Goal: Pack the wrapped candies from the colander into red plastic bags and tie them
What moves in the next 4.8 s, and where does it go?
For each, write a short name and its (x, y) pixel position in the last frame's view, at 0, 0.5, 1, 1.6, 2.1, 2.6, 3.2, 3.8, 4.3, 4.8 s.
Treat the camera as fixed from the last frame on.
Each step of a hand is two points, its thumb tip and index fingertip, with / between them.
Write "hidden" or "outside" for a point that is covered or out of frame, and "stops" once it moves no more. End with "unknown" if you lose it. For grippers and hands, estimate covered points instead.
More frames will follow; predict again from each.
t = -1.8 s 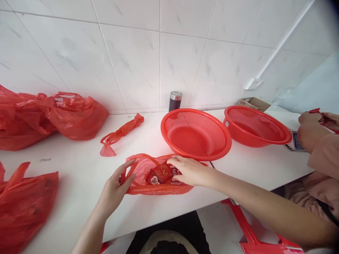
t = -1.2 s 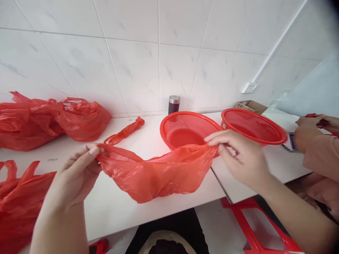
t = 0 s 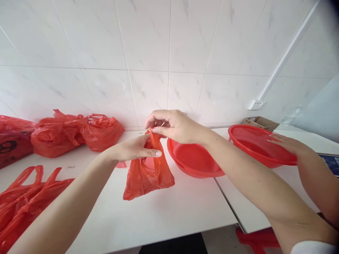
red plastic bag: (148, 173) (141, 174) (147, 175) (137, 191) (145, 188) (147, 186) (146, 189) (148, 189) (147, 191) (145, 190)
left hand: (162, 151)/(164, 142) (149, 143)/(147, 157) (136, 158)/(144, 157) (119, 180)/(119, 190) (137, 165)/(139, 170) (142, 167)/(142, 170) (140, 171)/(140, 172) (149, 166)/(145, 167) (152, 181)/(150, 177) (143, 164)/(145, 173)
right hand: (156, 129)/(148, 132) (153, 158)/(152, 153) (148, 153)/(142, 152) (166, 170)/(170, 178) (157, 175)/(162, 176) (161, 178)/(162, 177) (163, 183)/(161, 179) (162, 183)/(161, 181) (162, 182)/(162, 180) (161, 182)/(166, 189)

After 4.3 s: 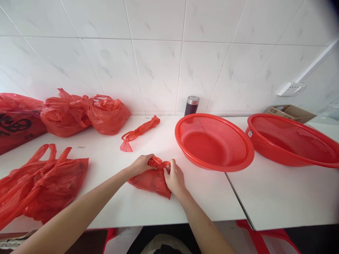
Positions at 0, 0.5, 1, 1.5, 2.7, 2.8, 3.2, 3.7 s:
red plastic bag: (151, 179) (148, 179) (146, 178) (118, 185) (70, 188) stops
twisted empty red plastic bag: (141, 130) (141, 130) (141, 130) (141, 130) (156, 162) (158, 164) (159, 162) (161, 170)
left hand: (157, 168)/(155, 164) (148, 151)/(150, 159) (132, 145)/(132, 146) (125, 162)/(121, 169) (160, 171)/(160, 183) (159, 173)/(159, 184) (122, 161)/(127, 170) (136, 209)/(133, 151)
right hand: (167, 169)/(167, 168) (166, 170)/(171, 178) (170, 172)/(172, 179) (175, 171)/(175, 167) (164, 160)/(166, 154) (163, 162)/(165, 156) (171, 165)/(173, 162) (176, 167)/(176, 167)

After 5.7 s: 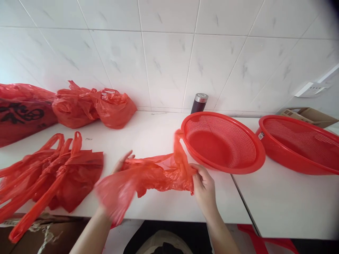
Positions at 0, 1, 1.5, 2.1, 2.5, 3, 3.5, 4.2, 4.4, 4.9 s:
twisted empty red plastic bag: (156, 174) (165, 196) (163, 179) (153, 167) (157, 178) (157, 173) (142, 160) (155, 201) (156, 212) (156, 184)
left hand: (134, 167)/(133, 153) (160, 201)/(169, 200) (159, 179)/(160, 172) (148, 178)/(149, 180) (146, 180)/(147, 184) (147, 173)/(147, 172) (137, 162)/(134, 164) (152, 191)/(153, 190) (153, 198)/(153, 198) (148, 183)/(149, 182)
right hand: (194, 172)/(188, 167) (179, 190)/(166, 189) (173, 186)/(179, 161) (170, 176)/(169, 185) (169, 201)/(181, 214) (154, 195)/(157, 207) (158, 194)/(155, 202) (174, 182)/(164, 179) (166, 180)/(159, 177) (153, 199)/(160, 210)

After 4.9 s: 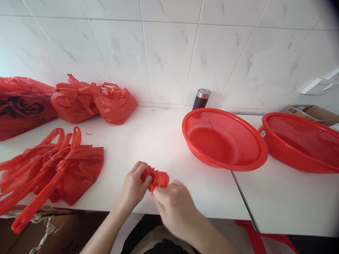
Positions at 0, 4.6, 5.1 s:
red bag stuffed with plastic bags: (115, 104) (136, 106) (152, 123)
left hand: (148, 178)/(149, 177) (127, 114)/(125, 113) (144, 138)/(139, 128)

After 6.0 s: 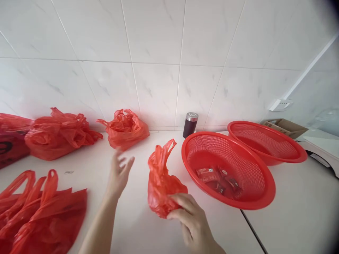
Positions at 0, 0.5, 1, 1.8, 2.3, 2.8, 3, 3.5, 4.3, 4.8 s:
red plastic bag: (164, 187) (159, 210) (156, 212) (160, 221) (168, 224) (161, 219) (162, 216) (169, 215) (177, 242) (180, 223)
large red candy packet: (208, 174) (208, 174) (208, 174) (208, 174) (208, 174) (208, 174) (208, 174) (208, 174) (205, 173) (172, 207)
left hand: (132, 155)/(121, 147) (150, 185)/(153, 184) (119, 174)/(118, 170) (151, 197)/(146, 194) (143, 193)/(147, 193) (107, 194)/(109, 194) (125, 208)/(123, 202) (131, 193)/(142, 190) (141, 224)/(147, 189) (158, 207)/(151, 178)
right hand: (184, 215)/(169, 219) (179, 211)/(165, 212) (177, 209)/(175, 189) (172, 226)/(172, 200) (191, 219)/(188, 215) (184, 233)/(177, 220) (180, 229)/(171, 201) (198, 243)/(172, 222) (215, 179)/(201, 168) (182, 230)/(170, 196)

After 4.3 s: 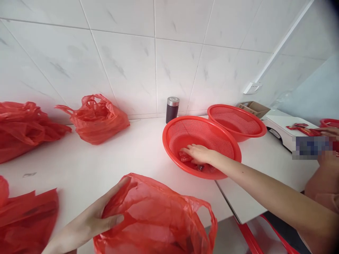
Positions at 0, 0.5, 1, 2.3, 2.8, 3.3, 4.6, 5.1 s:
red plastic bag: (155, 220) (159, 203) (163, 200) (146, 199) (145, 196) (144, 218) (133, 194) (141, 195)
large red candy packet: (185, 155) (152, 190) (163, 192) (163, 192) hidden hidden hidden hidden
handful of small red wrapped candies: (199, 166) (199, 166) (196, 156) (136, 193) hidden hidden hidden hidden
left hand: (120, 212)/(126, 179) (138, 194)/(131, 167) (134, 196)/(133, 169) (109, 197)/(101, 178) unknown
right hand: (194, 159)/(182, 151) (161, 208)/(150, 181) (203, 171)/(192, 148) (158, 186)/(153, 171) (217, 145)/(216, 149) (182, 125)/(159, 131) (126, 162)/(124, 145) (142, 151)/(135, 161)

